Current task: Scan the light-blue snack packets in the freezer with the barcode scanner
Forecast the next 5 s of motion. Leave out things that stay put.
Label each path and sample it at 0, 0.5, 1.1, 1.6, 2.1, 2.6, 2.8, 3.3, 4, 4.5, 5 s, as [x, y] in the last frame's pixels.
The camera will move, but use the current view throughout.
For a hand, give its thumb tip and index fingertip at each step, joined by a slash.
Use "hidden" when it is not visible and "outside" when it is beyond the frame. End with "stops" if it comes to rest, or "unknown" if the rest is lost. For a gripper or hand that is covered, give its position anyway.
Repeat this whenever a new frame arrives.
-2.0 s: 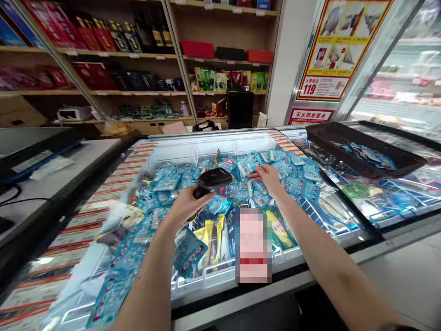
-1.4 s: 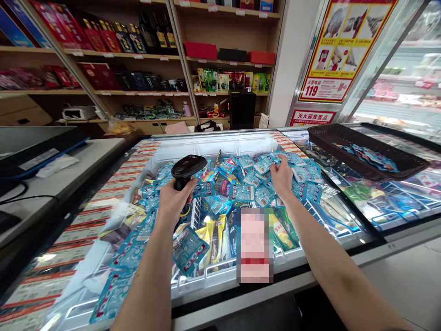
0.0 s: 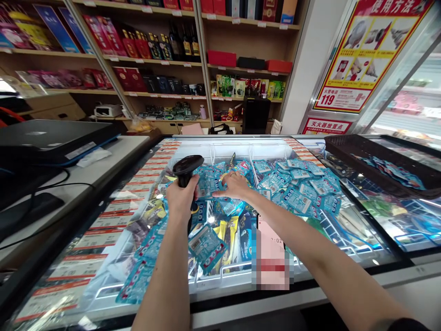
black handheld barcode scanner: [187, 169] [204, 169] [236, 179] [241, 183] [241, 183] [232, 176] [215, 169] [205, 167] [184, 167] [197, 169] [223, 175]
light-blue snack packet: [240, 171] [243, 172] [269, 167] [271, 170] [271, 170] [279, 167] [292, 166] [292, 173] hidden hidden hidden
light-blue snack packet: hidden hidden hidden hidden hidden hidden hidden hidden [239, 184] [237, 180] [262, 169]
left hand: [198, 177]/[195, 183] [213, 179]/[208, 186] [241, 192]/[231, 198] [245, 196]/[234, 201] [245, 196]/[234, 202] [237, 189]/[229, 194] [224, 180]/[218, 186] [215, 177]/[210, 183] [196, 177]/[192, 183] [206, 180]/[202, 185] [227, 189]/[219, 195]
right hand: [212, 195]/[224, 188] [247, 174]/[253, 174] [280, 168]/[283, 170] [283, 169]/[286, 171] [281, 169]/[286, 171] [290, 166]/[293, 166] [306, 165]/[306, 163] [305, 169]/[307, 165] [234, 187]/[235, 183] [239, 187]/[242, 175] [273, 169]/[273, 163]

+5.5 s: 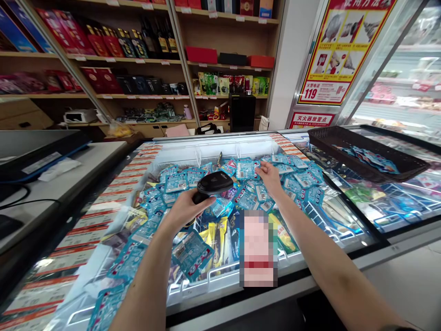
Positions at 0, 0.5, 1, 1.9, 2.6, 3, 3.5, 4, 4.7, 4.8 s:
black handheld barcode scanner: [213, 185] [214, 186] [203, 180] [164, 173] [140, 175] [126, 181] [132, 181] [167, 176] [180, 175] [181, 174]
light-blue snack packet: [246, 169] [246, 169] [254, 166] [273, 166] hidden hidden hidden hidden hidden hidden
left hand: [216, 201]/[208, 204] [217, 203]/[208, 205] [208, 194]/[202, 200] [179, 184]/[176, 187] [158, 183]/[157, 187] [146, 184]/[144, 193] [150, 185]/[147, 194] [179, 184]/[175, 194] [188, 187]/[184, 195] [189, 187]/[184, 195]
right hand: [256, 168]/[256, 164] [257, 168]/[258, 164] [263, 165]/[266, 157] [270, 166]/[270, 161] [200, 179]/[200, 169] [168, 182]/[168, 168] [167, 191]/[174, 181] [206, 173]/[212, 169] [232, 190]/[236, 179] [233, 185]/[238, 175]

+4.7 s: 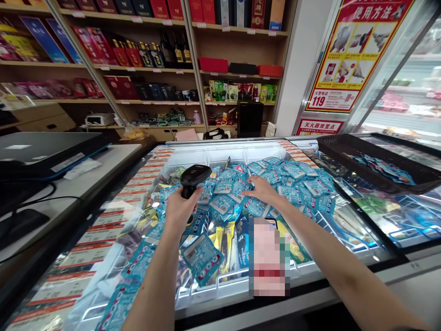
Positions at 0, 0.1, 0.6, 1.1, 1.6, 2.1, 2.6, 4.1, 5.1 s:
black handheld barcode scanner: [194, 177] [195, 177] [215, 183] [224, 189] [226, 189] [216, 184] [203, 179] stops
light-blue snack packet: [240, 189] [240, 186] [262, 171] [258, 174] [257, 174] [271, 166] [284, 168] [283, 170] hidden
light-blue snack packet: hidden hidden hidden hidden hidden hidden hidden [245, 183] [257, 165]
left hand: [202, 189]/[197, 197] [202, 189]/[197, 197] [220, 197]/[211, 205] [227, 203]/[218, 207] [230, 204]/[220, 208] [221, 197]/[213, 203] [210, 191]/[204, 198] stops
right hand: [242, 194]/[245, 183] [243, 189]/[248, 179] [271, 170]/[274, 169] [267, 173]/[269, 171] [266, 173]/[268, 171] [277, 168]/[279, 164] [290, 172]/[292, 165] [245, 191]/[249, 175] [259, 167]/[264, 165]

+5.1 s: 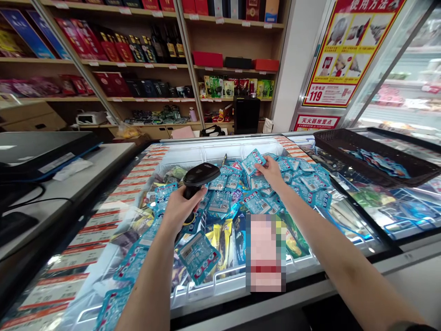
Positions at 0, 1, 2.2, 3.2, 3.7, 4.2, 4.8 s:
black handheld barcode scanner: [200, 177] [218, 187] [201, 178] [200, 178] [211, 181] [221, 190] [223, 190]
light-blue snack packet: [253, 162] [251, 168] [260, 170] [259, 171] hidden hidden hidden
light-blue snack packet: hidden hidden [235, 181] [231, 185] [249, 174] stops
left hand: [206, 190]/[201, 196] [222, 202]/[212, 208] [209, 190]/[204, 196] [207, 190]/[204, 194] [215, 195]/[207, 204] [225, 204]/[215, 209] [227, 205]/[217, 208]
right hand: [254, 164]/[260, 162] [259, 170]/[262, 169] [272, 168]/[269, 165] [232, 187]/[238, 183] [259, 171]/[263, 172] stops

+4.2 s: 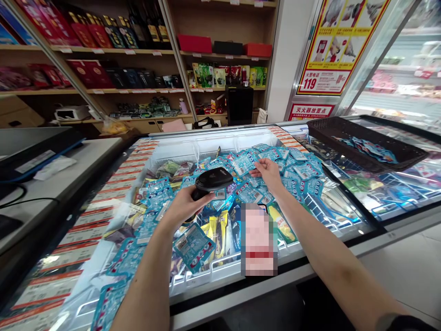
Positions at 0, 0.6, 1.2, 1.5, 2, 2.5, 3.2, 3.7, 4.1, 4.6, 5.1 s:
black handheld barcode scanner: [212, 182] [214, 183] [206, 177] [201, 176] [202, 179] [199, 181] [204, 183] [216, 180] [216, 178] [216, 179] [196, 171]
light-blue snack packet: hidden hidden hidden hidden [218, 192] [221, 189] [244, 166] [242, 165] [244, 164] [245, 163] [259, 158]
left hand: [216, 196]/[207, 202] [218, 198]/[209, 201] [211, 190]/[203, 196] [207, 192]/[199, 196] [207, 195]/[200, 199] [204, 197]/[196, 200] [209, 197]/[202, 199] [220, 193]/[213, 196] [220, 192]/[213, 197] [220, 193]/[212, 197] [203, 185]/[197, 191]
right hand: [253, 161]/[257, 162] [253, 163]/[257, 163] [263, 160]/[262, 158] [264, 166]/[263, 160] [217, 189]/[229, 187] [222, 184]/[229, 183] [253, 166]/[257, 167] [252, 167]/[256, 166] [253, 166]/[257, 166] [254, 165]/[257, 164] [263, 160]/[267, 158]

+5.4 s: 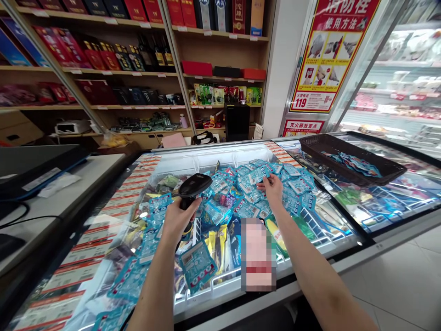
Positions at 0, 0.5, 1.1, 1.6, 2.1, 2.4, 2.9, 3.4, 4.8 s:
black handheld barcode scanner: [194, 188] [193, 188] [192, 189] [205, 192] [217, 186] [219, 191] [222, 193] [211, 188] [201, 186]
light-blue snack packet: hidden [218, 183] [220, 181] [244, 176] [244, 175] [244, 175] [243, 177] [251, 173] [259, 179]
left hand: [201, 200]/[196, 205] [199, 201]/[195, 206] [198, 201]/[194, 208] [210, 205]/[201, 210] [220, 202]/[213, 204] [224, 204]/[216, 208] [225, 207]/[218, 210] [217, 201]/[210, 206] [207, 197]/[202, 201]
right hand: [263, 177]/[267, 173] [243, 179]/[240, 178] [221, 184]/[227, 182] [248, 179]/[254, 170] [249, 178]/[253, 173] [249, 179]/[253, 174] [248, 179]/[252, 173] [257, 175]/[262, 169] [222, 195]/[218, 188]

